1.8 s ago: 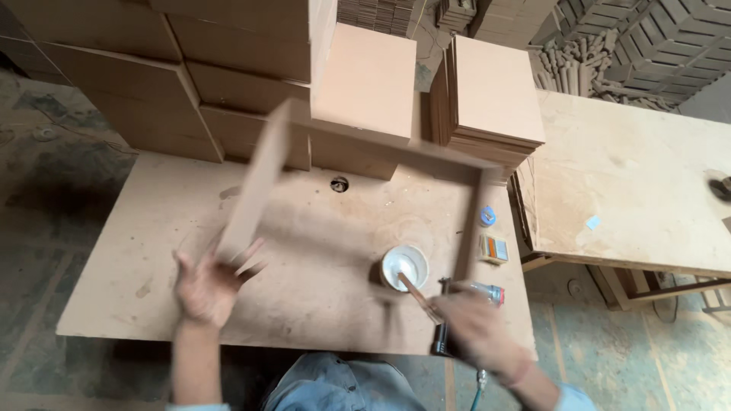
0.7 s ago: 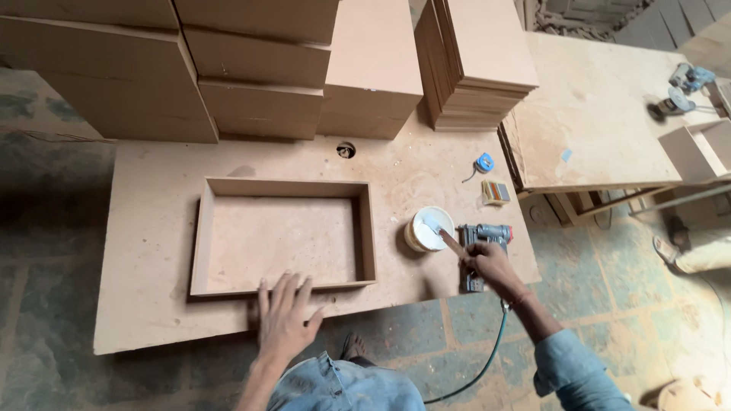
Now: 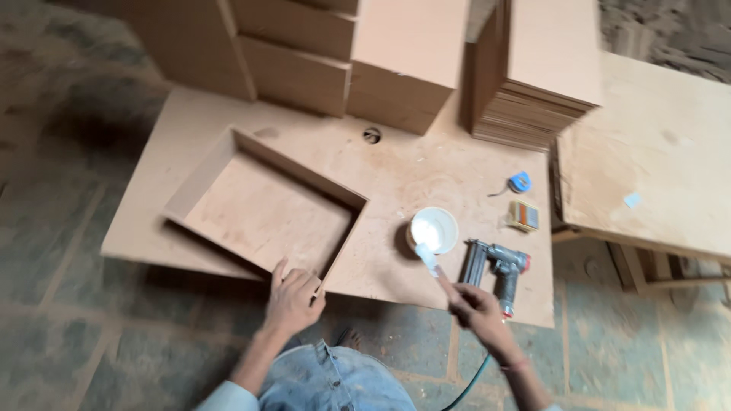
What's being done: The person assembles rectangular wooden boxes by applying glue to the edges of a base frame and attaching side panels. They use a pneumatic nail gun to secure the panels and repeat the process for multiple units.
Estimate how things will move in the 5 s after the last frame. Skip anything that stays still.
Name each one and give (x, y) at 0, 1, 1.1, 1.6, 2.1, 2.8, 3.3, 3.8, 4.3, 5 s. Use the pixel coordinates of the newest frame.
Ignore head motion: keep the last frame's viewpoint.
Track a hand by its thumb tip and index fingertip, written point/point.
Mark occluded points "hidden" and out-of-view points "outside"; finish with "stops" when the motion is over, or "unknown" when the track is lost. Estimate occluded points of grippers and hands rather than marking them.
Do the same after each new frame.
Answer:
rectangular wooden box frame: (267, 211) (274, 205) (276, 204) (278, 206) (285, 207) (283, 211) (290, 207) (307, 211) (305, 213) (281, 195)
wooden glue spreader stick: (441, 277) (353, 267) (342, 293) (373, 213) (375, 268) (329, 297) (325, 285) (236, 271) (356, 285) (333, 288)
left hand: (321, 289)/(318, 286) (235, 256)/(227, 225) (232, 250)/(229, 223) (224, 246)/(224, 230) (263, 264)/(252, 250) (212, 265)/(207, 235) (200, 238)/(203, 222) (190, 193)/(211, 180) (202, 195)/(209, 192) (265, 276)/(256, 269)
right hand: (453, 296)/(446, 291) (377, 291)/(361, 270) (374, 296)/(353, 277) (380, 200)/(383, 206) (374, 280)/(370, 284) (336, 320)/(326, 292) (316, 311)/(309, 282) (244, 291)/(233, 259) (334, 311)/(343, 279) (318, 302)/(326, 284)

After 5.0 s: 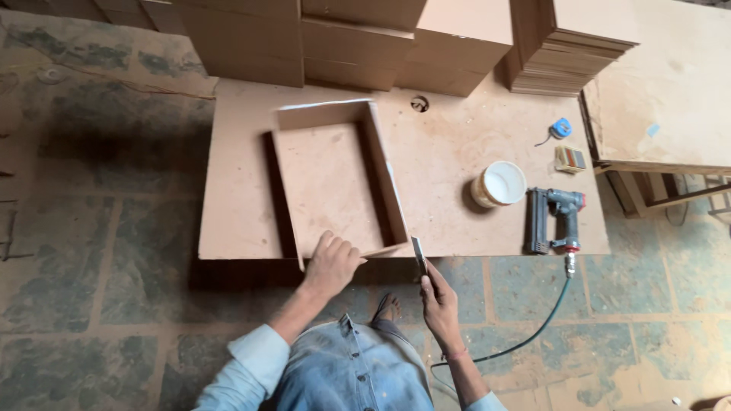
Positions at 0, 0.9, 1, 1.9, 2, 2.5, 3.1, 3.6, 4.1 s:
rectangular wooden box frame: (340, 180) (339, 171) (341, 176) (360, 196) (365, 198) (366, 190) (371, 188) (352, 186) (391, 175)
wooden glue spreader stick: (421, 261) (354, 290) (391, 266) (428, 252) (435, 251) (365, 248) (503, 183) (566, 159) (566, 159)
flat MDF panel: (595, 16) (595, 16) (595, 16) (595, 16) (595, 16) (595, 16) (595, 16) outside outside
white glue tub: (499, 185) (499, 185) (499, 185) (499, 185) (499, 185) (499, 185) (486, 187) (532, 145) (532, 145)
left hand: (362, 262)/(351, 257) (281, 215)/(294, 191) (296, 211)/(296, 202) (271, 231)/(273, 214) (255, 230)/(261, 210) (281, 220)/(293, 204) (379, 267)/(368, 240) (378, 269)/(366, 240) (414, 237)/(407, 216)
right hand: (421, 277)/(422, 259) (370, 309)/(352, 282) (403, 289)/(395, 259) (423, 271)/(427, 250) (426, 272)/(433, 242) (375, 274)/(367, 243) (471, 200)/(486, 154) (544, 49)/(574, 6) (617, 42)/(617, 37)

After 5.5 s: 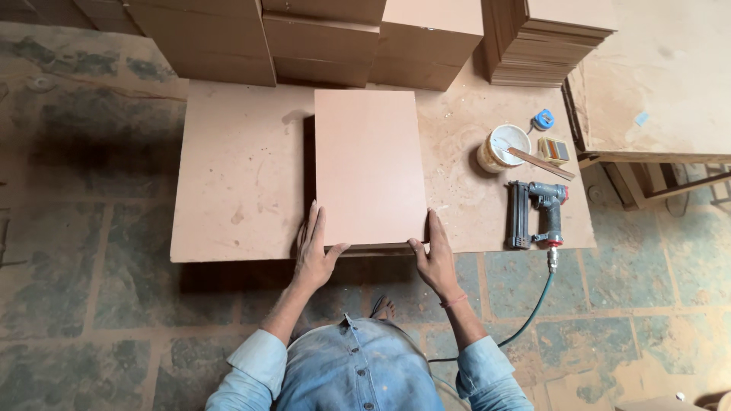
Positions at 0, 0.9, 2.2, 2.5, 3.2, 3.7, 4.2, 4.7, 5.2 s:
rectangular wooden box frame: (365, 178) (368, 176) (370, 171) (368, 172) (372, 171) (376, 171) (378, 169) (379, 167) (383, 165)
flat MDF panel: (369, 167) (380, 162) (366, 162) (356, 165) (356, 165) (354, 166) (348, 165) (336, 165) (338, 164)
pneumatic nail gun: (537, 211) (537, 211) (474, 259) (450, 259) (451, 260) (416, 259) (385, 258) (362, 256) (352, 255)
left hand: (347, 244)/(319, 207) (344, 245)/(325, 214) (349, 242)/(331, 214) (349, 242)/(330, 215) (350, 243)/(332, 215) (341, 240)/(335, 218) (339, 240)/(338, 219) (333, 237)/(336, 217) (320, 238)/(340, 217)
right hand: (413, 239)/(434, 210) (423, 241)/(428, 222) (478, 276)/(480, 279) (447, 272)/(459, 279) (448, 276)/(462, 283) (415, 277)/(426, 279) (388, 277)/(401, 280) (364, 275)/(378, 275) (355, 274)/(370, 275)

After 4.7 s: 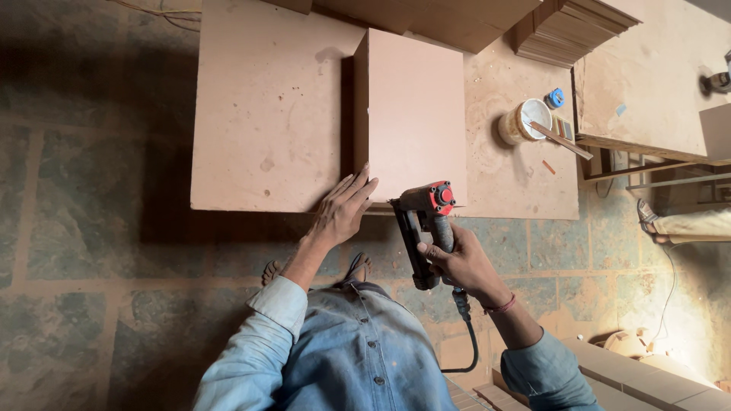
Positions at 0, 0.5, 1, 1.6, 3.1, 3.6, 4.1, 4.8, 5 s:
rectangular wooden box frame: (411, 128) (415, 127) (416, 127) (400, 135) (399, 149) stops
flat MDF panel: (417, 120) (420, 120) (422, 120) (408, 126) (402, 141) (404, 142) stops
pneumatic nail gun: (425, 225) (415, 223) (428, 230) (478, 231) (476, 225) (422, 218) (386, 209) (398, 226) (415, 224)
left hand: (367, 200)/(374, 179) (350, 200)/(378, 179) (353, 190)/(374, 174) (351, 74)/(344, 48) (336, 196)/(324, 176) (331, 197)/(332, 180) (317, 207)/(340, 178) (352, 122)/(363, 101) (347, 118)/(354, 88)
right hand: (419, 245)/(428, 246) (411, 244)/(422, 245) (423, 251)/(428, 249) (463, 248)/(468, 254) (462, 245)/(474, 248) (420, 245)/(430, 244) (390, 239)/(403, 238) (395, 245)/(405, 249) (410, 240)/(412, 231)

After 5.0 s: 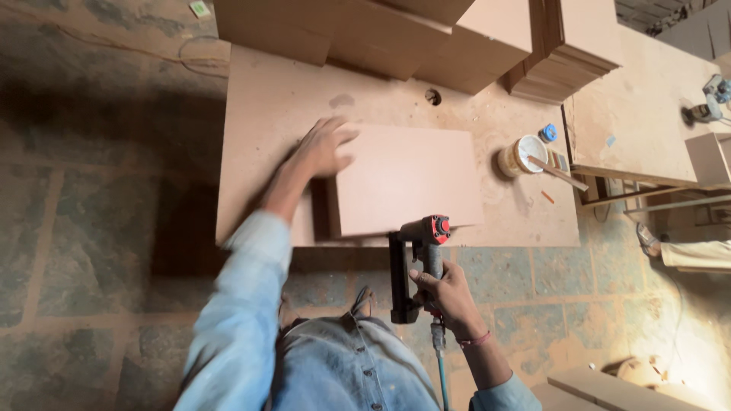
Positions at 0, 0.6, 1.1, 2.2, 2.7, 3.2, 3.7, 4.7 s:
rectangular wooden box frame: (402, 185) (378, 176) (379, 173) (380, 170) (386, 167) (389, 173) (401, 185) (401, 198)
flat MDF panel: (407, 179) (384, 169) (384, 165) (387, 162) (393, 160) (394, 166) (405, 178) (404, 191)
pneumatic nail gun: (419, 258) (495, 267) (479, 253) (433, 266) (415, 271) (400, 290) (492, 275) (478, 272)
left hand: (349, 160)/(355, 133) (381, 257)/(367, 238) (378, 255)/(366, 237) (375, 254)/(371, 238) (355, 267)/(376, 239) (344, 148)/(354, 121) (350, 232)/(340, 202) (355, 244)/(342, 226)
right hand: (413, 273)/(414, 264) (494, 286)/(492, 273) (477, 273)/(481, 268) (434, 291)/(437, 282) (416, 296)/(419, 286) (398, 312)/(405, 305) (483, 291)/(484, 277) (476, 293)/(484, 289)

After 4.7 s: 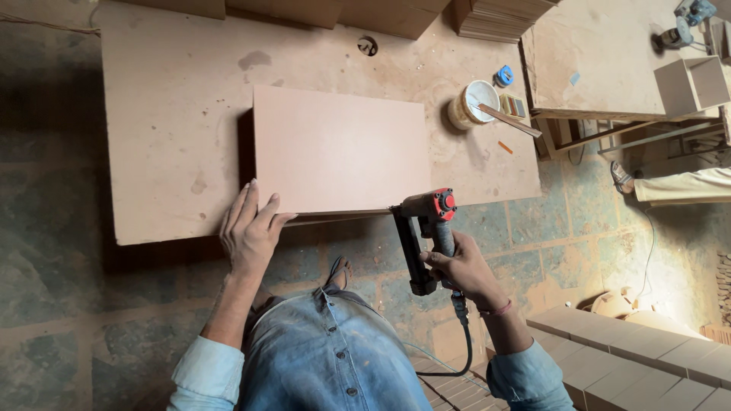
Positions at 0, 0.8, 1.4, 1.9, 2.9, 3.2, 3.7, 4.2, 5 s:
rectangular wooden box frame: (339, 160) (341, 157) (340, 157) (338, 154) (336, 207) (356, 185) (345, 166) (343, 151) (296, 121)
wooden glue spreader stick: (507, 120) (507, 120) (507, 120) (507, 120) (507, 120) (507, 120) (488, 120) (499, 129) (481, 158)
flat MDF panel: (342, 152) (344, 150) (343, 150) (343, 148) (337, 200) (358, 191) (339, 170) (335, 158) (297, 130)
pneumatic nail gun: (426, 233) (395, 235) (363, 233) (325, 228) (499, 200) (483, 181) (494, 168) stops
left hand: (293, 215)/(275, 196) (290, 214)/(276, 195) (282, 211)/(278, 195) (274, 207)/(281, 194) (288, 251)/(274, 244) (314, 238)/(279, 207) (241, 176)/(245, 130) (262, 204)/(241, 168) (227, 125)/(212, 81)
right hand: (423, 255)/(432, 250) (395, 258)/(406, 257) (368, 258)/(372, 246) (334, 253)/(343, 245) (502, 202)/(494, 200) (484, 187)/(478, 187) (496, 138)/(495, 122) (514, 144)/(515, 142) (490, 171)/(480, 166)

